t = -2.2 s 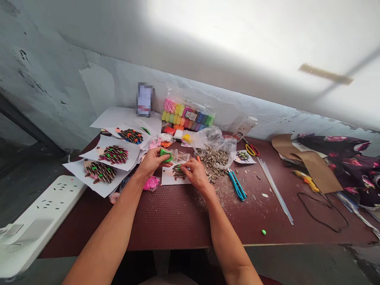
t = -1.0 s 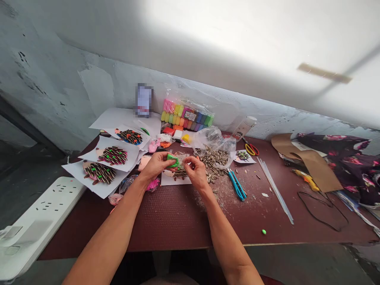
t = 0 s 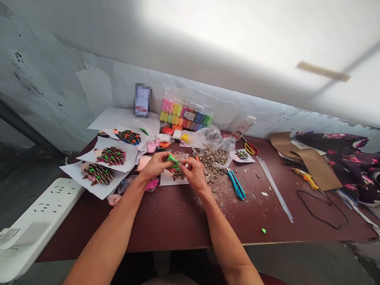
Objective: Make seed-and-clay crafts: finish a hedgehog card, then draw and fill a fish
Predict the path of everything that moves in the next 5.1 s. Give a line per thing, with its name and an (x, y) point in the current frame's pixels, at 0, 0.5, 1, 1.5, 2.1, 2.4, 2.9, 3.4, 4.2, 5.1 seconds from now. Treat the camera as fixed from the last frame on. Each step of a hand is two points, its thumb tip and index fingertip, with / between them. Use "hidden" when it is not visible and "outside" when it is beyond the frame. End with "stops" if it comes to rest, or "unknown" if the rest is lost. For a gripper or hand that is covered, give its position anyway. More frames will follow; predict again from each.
left hand: (180, 164)/(176, 162) (180, 159)/(175, 162) (182, 163)/(176, 163) (182, 164)/(176, 160) (176, 159)/(171, 156) stops
right hand: (179, 165)/(176, 165) (179, 165)/(176, 164) (177, 165)/(176, 167) (180, 164)/(179, 166) (187, 157)/(183, 157) (185, 161)/(184, 157) (185, 159)/(184, 160) (187, 160)/(191, 168) (186, 160)/(193, 173) (184, 167)/(184, 166)

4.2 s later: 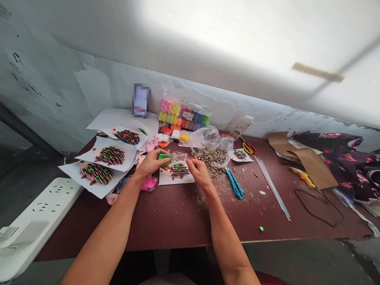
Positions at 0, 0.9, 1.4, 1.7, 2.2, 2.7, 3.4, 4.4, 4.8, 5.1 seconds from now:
right hand: (184, 159)/(191, 172) (182, 166)/(182, 165) (182, 169)/(180, 170) (183, 168)/(180, 168) (181, 167)/(178, 168) (181, 167)/(180, 169) (183, 171)/(182, 174) stops

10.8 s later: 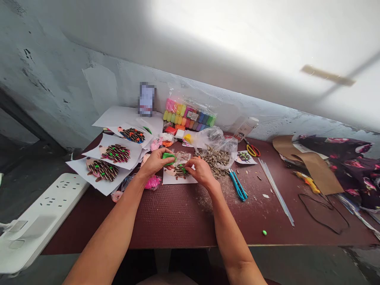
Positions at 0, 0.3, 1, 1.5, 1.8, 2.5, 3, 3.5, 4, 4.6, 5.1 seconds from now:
small clear bag of green clay: (169, 157) (169, 157) (171, 161) (168, 171) (167, 169) (167, 170) stops
left hand: (179, 159)/(172, 156) (179, 158)/(173, 156) (181, 162)/(179, 158) (183, 166)/(183, 164) (182, 162)/(179, 165) (179, 164)/(180, 163) (180, 163)/(180, 164) (184, 162)/(179, 169) (182, 162)/(178, 170) (181, 161)/(179, 165) (183, 164)/(179, 169)
right hand: (186, 167)/(184, 169) (185, 169)/(184, 171) (186, 167)/(185, 170) (182, 163)/(183, 167) (180, 164)/(179, 162) (189, 169)/(186, 168) (188, 166)/(186, 167) (177, 163)/(179, 165) (182, 164)/(182, 166) (184, 168)/(181, 169) (183, 168)/(181, 169)

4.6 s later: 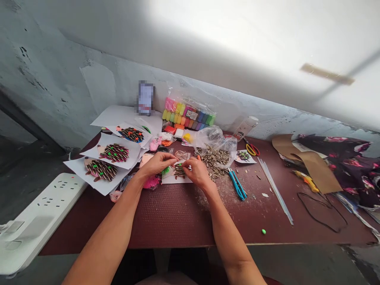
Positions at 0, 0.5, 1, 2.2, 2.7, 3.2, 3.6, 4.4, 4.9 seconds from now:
small clear bag of green clay: (166, 170) (166, 172) (164, 177) (165, 177) (165, 177) (165, 177) (166, 169) (175, 161) (191, 153)
small orange clay tool: (199, 158) (199, 159) (199, 158) (199, 158) hidden hidden hidden hidden (203, 171)
left hand: (180, 160)/(178, 164) (182, 163)/(178, 168) (182, 169)/(181, 173) (180, 170)/(182, 171) (179, 170)/(182, 172) (180, 170)/(182, 171) (180, 157)/(179, 161) (181, 158)/(179, 156) (173, 162)/(175, 163)
right hand: (184, 167)/(180, 168) (182, 167)/(181, 169) (182, 167)/(181, 168) (184, 165)/(180, 166) (186, 167)/(179, 167) (187, 167)/(179, 167) (187, 165)/(181, 165) (180, 159)/(182, 162) (199, 151)/(199, 157)

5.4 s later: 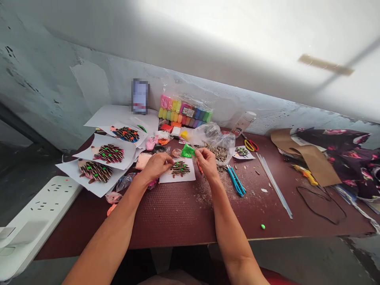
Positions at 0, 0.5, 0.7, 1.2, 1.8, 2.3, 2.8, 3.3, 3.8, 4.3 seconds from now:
small clear bag of green clay: (188, 151) (187, 152) (187, 152) (188, 151) (194, 152) (190, 151) (173, 143) stops
left hand: (170, 165)/(174, 166) (169, 164)/(174, 165) (169, 164)/(174, 165) (167, 164)/(173, 164) (162, 154)/(168, 151) (163, 157)/(167, 157) stops
right hand: (195, 149)/(196, 156) (194, 150)/(195, 155) (194, 150)/(195, 155) (196, 150)/(196, 156) (202, 153)/(200, 150) (197, 154)/(195, 151) (185, 146)/(180, 140) (194, 159)/(191, 158) (195, 160)/(192, 157) (195, 162)/(191, 163)

